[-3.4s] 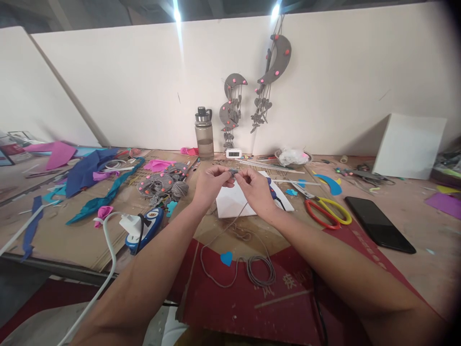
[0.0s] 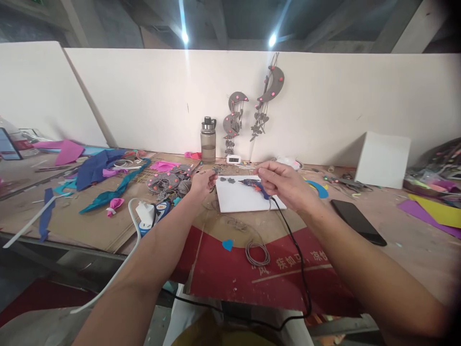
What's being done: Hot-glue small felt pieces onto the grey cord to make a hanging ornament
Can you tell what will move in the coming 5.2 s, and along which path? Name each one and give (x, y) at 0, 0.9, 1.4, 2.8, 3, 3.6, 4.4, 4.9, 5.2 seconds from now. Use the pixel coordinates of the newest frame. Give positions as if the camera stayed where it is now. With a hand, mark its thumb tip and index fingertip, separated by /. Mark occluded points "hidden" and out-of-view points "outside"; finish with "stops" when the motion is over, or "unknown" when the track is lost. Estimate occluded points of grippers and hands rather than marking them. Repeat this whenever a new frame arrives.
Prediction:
blue hot glue gun: (255, 185) (260, 185) (259, 184) (281, 152) (277, 151) (265, 176) stops
small grey felt piece: (216, 172) (232, 181) (231, 183) (234, 170) (234, 174) (237, 175) (252, 188) (254, 194) (255, 194)
left hand: (216, 172)/(214, 172) (233, 182)/(228, 183) (232, 183)/(228, 185) (235, 171)/(231, 173) (237, 174)/(233, 176) (238, 175)/(233, 178) (250, 188)/(248, 188) (253, 193)/(253, 194) (254, 195)/(254, 196)
right hand: (260, 171)/(256, 176) (268, 185)/(267, 186) (259, 190)/(265, 191) (276, 165)/(276, 166) (274, 164)/(274, 164) (260, 187)/(261, 182) stops

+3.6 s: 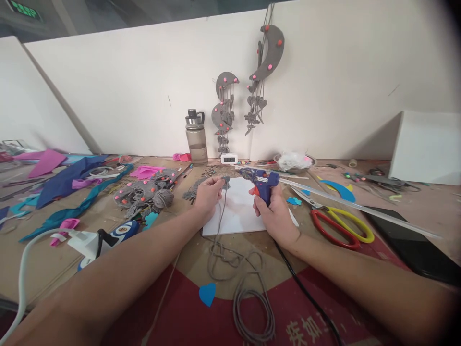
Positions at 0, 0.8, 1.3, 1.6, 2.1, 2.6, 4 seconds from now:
blue hot glue gun: (262, 181) (268, 185) (265, 185) (264, 185) (266, 183) hidden (252, 189)
small grey felt piece: (226, 180) (246, 198) (250, 205) (251, 206) (235, 188) (222, 181) (224, 180)
left hand: (228, 180)/(222, 184) (243, 198)/(240, 198) (248, 205)/(248, 206) (248, 207)/(249, 208) (235, 188)/(232, 192) (223, 181)/(219, 185) (225, 182)/(222, 186)

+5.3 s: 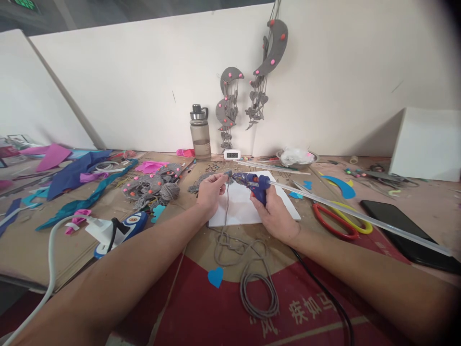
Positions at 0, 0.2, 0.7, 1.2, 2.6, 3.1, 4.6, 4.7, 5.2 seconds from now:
blue hot glue gun: (257, 184) (258, 183) (258, 183) (259, 181) (268, 190) stops
left hand: (230, 175)/(227, 180) (230, 176)/(227, 180) (229, 175)/(226, 180) (226, 172)/(222, 177) (230, 174)/(226, 177) (232, 177)/(228, 181) (235, 183)/(234, 182) (233, 184)/(234, 183) (231, 182)/(230, 186)
right hand: (254, 196)/(256, 188) (254, 196)/(256, 187) (254, 195)/(256, 187) (264, 190)/(267, 193) (236, 177)/(236, 178) (238, 177)/(238, 180) (240, 181)/(238, 181) (240, 182)/(237, 181) (237, 182)/(235, 178)

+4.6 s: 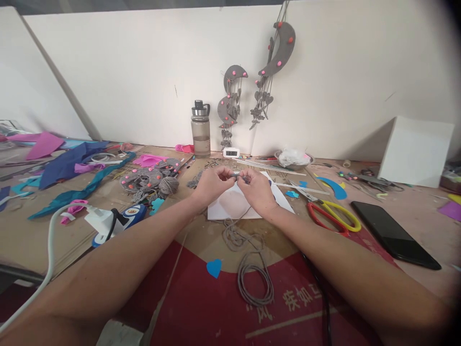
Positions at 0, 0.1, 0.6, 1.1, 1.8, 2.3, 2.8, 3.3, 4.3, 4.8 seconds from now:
blue hot glue gun: (270, 184) (270, 184) (270, 184) (270, 184) (270, 184) (270, 184) (270, 184) (270, 184) (255, 186) (259, 183)
small grey felt piece: (236, 175) (235, 175) (234, 175) (234, 177) (234, 180) (230, 176) (230, 176) (232, 173) (219, 173) (221, 175)
left hand: (235, 179)/(234, 179) (233, 180)/(233, 180) (231, 179)/(230, 182) (232, 180)/(231, 183) (229, 183)/(230, 184) (227, 176)/(226, 178) (231, 175)/(227, 177) (233, 173)/(229, 176) (222, 172)/(217, 174) (224, 174)/(219, 176)
right hand: (240, 178)/(237, 178) (240, 179)/(237, 178) (237, 178)/(235, 175) (239, 177)/(236, 178) (238, 182)/(235, 183) (238, 179)/(236, 176) (238, 177)/(236, 179) (236, 177)/(238, 182) (257, 179)/(264, 184) (264, 191)/(270, 195)

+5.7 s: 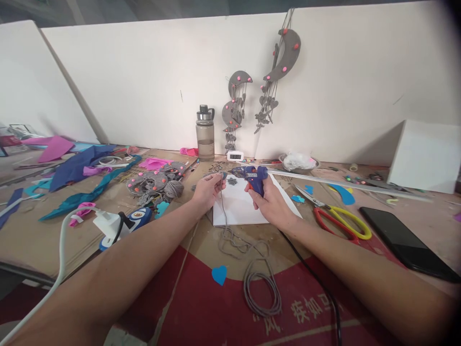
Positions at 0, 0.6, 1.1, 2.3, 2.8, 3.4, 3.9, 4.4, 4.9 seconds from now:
blue hot glue gun: (254, 176) (252, 180) (251, 181) (251, 181) (272, 174) (271, 179) (282, 189) stops
small grey felt piece: (224, 176) (226, 175) (227, 177) (226, 176) (225, 175) (226, 177) (240, 179) stops
left hand: (224, 174)/(223, 177) (226, 174)/(225, 178) (229, 175)/(224, 180) (227, 175)/(224, 180) (226, 174)/(224, 177) (230, 175)/(223, 178) (239, 182)/(238, 182) (243, 181)/(242, 183) (243, 181)/(242, 182)
right hand: (251, 190)/(250, 181) (250, 193)/(249, 186) (250, 193)/(250, 186) (249, 194)/(250, 189) (270, 182)/(270, 187) (270, 184)/(278, 190) (242, 184)/(250, 180) (245, 185)/(252, 182) (246, 187)/(245, 189)

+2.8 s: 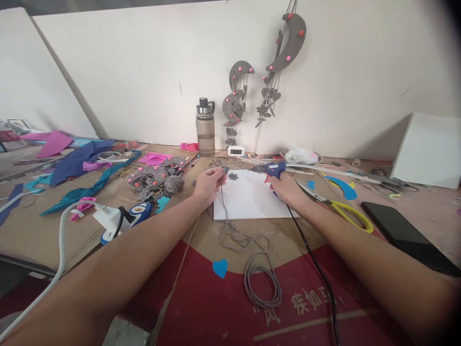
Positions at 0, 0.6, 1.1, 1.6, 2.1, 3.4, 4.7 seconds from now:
blue hot glue gun: (273, 169) (272, 174) (284, 183) (284, 183) (284, 183) (284, 183) (273, 159)
small grey felt piece: (225, 170) (227, 171) (241, 174) (244, 174) (244, 174) (245, 175) (226, 171)
left hand: (227, 168)/(224, 172) (231, 170)/(224, 173) (240, 176)/(239, 176) (243, 176)/(242, 177) (244, 176)/(243, 176) (244, 177)/(242, 178) (229, 171)/(225, 174)
right hand: (271, 177)/(271, 182) (271, 179)/(279, 185) (243, 179)/(251, 175) (246, 179)/(253, 177) (247, 181)/(246, 184) (251, 180)/(249, 183) (267, 175)/(268, 169)

